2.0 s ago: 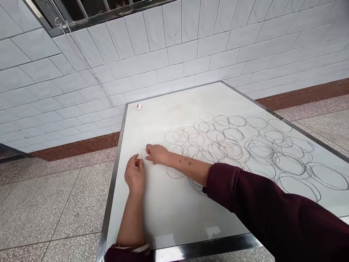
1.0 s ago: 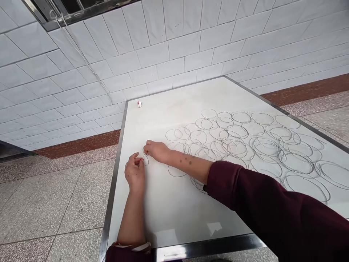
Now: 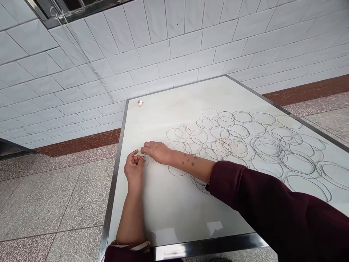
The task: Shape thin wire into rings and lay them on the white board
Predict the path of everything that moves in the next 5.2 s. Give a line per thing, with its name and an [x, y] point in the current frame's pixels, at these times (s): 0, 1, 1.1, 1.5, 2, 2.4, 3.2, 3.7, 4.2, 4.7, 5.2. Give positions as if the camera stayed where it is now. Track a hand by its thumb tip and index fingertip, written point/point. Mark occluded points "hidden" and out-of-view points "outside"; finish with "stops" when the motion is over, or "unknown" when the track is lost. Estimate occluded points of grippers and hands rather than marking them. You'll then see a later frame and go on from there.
thin wire in figure-eight loop: [143, 156] [149, 171] [149, 171] [157, 178] [164, 185] [168, 185] [176, 197] [178, 201] [182, 204] [164, 195] [164, 194]
left hand: [143, 157]/[138, 151] [155, 177]/[148, 170] [156, 177]/[149, 171] [158, 181]/[149, 171] [166, 186]/[155, 175] [172, 189]/[160, 177] [176, 194]/[165, 177] [179, 197]/[171, 180] [182, 201]/[175, 182] [166, 193]/[158, 180] [168, 194]/[162, 181]
right hand: [153, 155]/[144, 156] [160, 174]/[147, 179] [160, 175]/[147, 177] [161, 178]/[162, 176] [165, 187]/[169, 187] [169, 185]/[172, 188] [175, 190]/[176, 194] [178, 187]/[178, 196] [175, 182]/[175, 189] [167, 213]/[171, 201] [171, 210]/[171, 206]

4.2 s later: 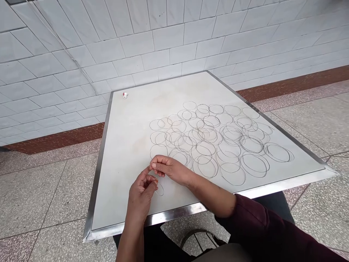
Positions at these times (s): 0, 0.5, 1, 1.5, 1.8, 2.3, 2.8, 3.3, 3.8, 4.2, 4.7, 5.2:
thin wire in figure-eight loop: [157, 181] [142, 175] [142, 175] [143, 174] [141, 174] [142, 174] [143, 173] [144, 173] [148, 173] [148, 174] [149, 172] [149, 170]
left hand: [157, 179]/[154, 166] [143, 173]/[137, 164] [145, 174]/[142, 165] [145, 173]/[142, 165] [143, 173]/[138, 165] [142, 171]/[134, 162] [141, 171]/[136, 163] [143, 173]/[138, 165] [148, 173]/[142, 164] stops
right hand: [151, 164]/[152, 170] [143, 189]/[149, 180] [148, 187]/[148, 185] [150, 186]/[148, 184] [146, 188]/[147, 182] [144, 186]/[147, 181] [144, 185]/[147, 180] [147, 177]/[149, 175] [149, 171]/[150, 172] [150, 170]/[151, 172] [149, 170]/[152, 172] [149, 169]/[153, 169]

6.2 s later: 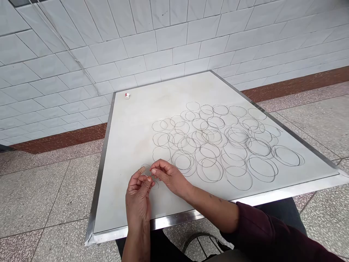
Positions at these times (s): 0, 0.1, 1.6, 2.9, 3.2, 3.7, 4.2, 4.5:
thin wire in figure-eight loop: [151, 175] [151, 176] [153, 182] [149, 179] [143, 173] [131, 149] stops
left hand: [150, 176]/[143, 169] [150, 177]/[144, 169] [154, 178]/[145, 166] [150, 179]/[138, 166] [143, 172]/[138, 163] [131, 154]/[130, 146] stops
right hand: [151, 172]/[151, 172] [151, 172]/[152, 173] [151, 174]/[154, 175] [151, 171]/[150, 169] [152, 178]/[149, 170] [151, 189]/[145, 184] [150, 191]/[145, 187] [150, 191]/[145, 188]

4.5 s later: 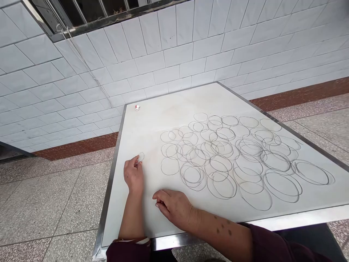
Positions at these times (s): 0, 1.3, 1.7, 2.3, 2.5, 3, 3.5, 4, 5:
left hand: [138, 163]/[139, 157] [135, 163]/[135, 157] [135, 167]/[133, 158] [136, 172]/[133, 162] [136, 172]/[133, 162] [132, 175]/[127, 169] [141, 174]/[133, 162] [141, 174]/[135, 162] [142, 173]/[136, 162]
right hand: [159, 204]/[154, 200] [158, 204]/[153, 201] [158, 204]/[153, 204] [158, 205]/[153, 205] [158, 205]/[153, 205] [158, 193]/[154, 194] [145, 161]/[139, 162] [143, 162]/[142, 164] [142, 162]/[145, 164]

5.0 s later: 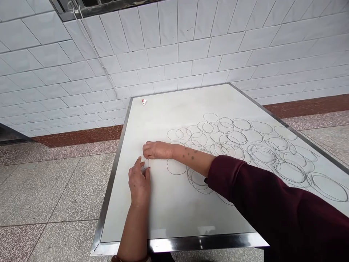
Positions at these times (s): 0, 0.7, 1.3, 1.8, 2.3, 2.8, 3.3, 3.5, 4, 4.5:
thin wire in figure-eight loop: [147, 161] [146, 162] [147, 169] [161, 197] [181, 219] [195, 228] [202, 239] [201, 239] [194, 236] [186, 235]
left hand: [147, 169]/[141, 157] [142, 164]/[138, 156] [148, 168]/[147, 162] [163, 199]/[155, 184] [184, 230]/[173, 205] [206, 247]/[187, 214] [213, 248]/[192, 215] [213, 248]/[191, 216] [203, 242]/[185, 215] [191, 236]/[174, 211]
right hand: [147, 157]/[150, 160] [150, 160]/[151, 162] [149, 172]/[150, 171] [161, 197]/[162, 197] [185, 221]/[184, 224] [203, 236]/[201, 237] [212, 245]/[206, 242] [213, 248]/[204, 245] [216, 246]/[210, 240] [192, 253]/[194, 247]

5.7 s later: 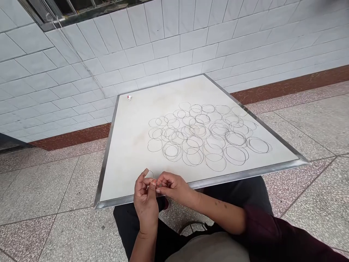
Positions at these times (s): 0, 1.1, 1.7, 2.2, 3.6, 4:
thin wire in figure-eight loop: [154, 181] [157, 183] [157, 181] [153, 179] [135, 144] [135, 143]
left hand: [154, 179]/[145, 170] [156, 179]/[148, 169] [154, 177]/[147, 168] [152, 177]/[143, 167] [136, 139]/[133, 136] [136, 139]/[133, 137]
right hand: [156, 191]/[158, 188] [158, 182]/[159, 186] [159, 178]/[160, 184] [160, 182]/[157, 182] [165, 186]/[160, 188] [164, 188]/[160, 189]

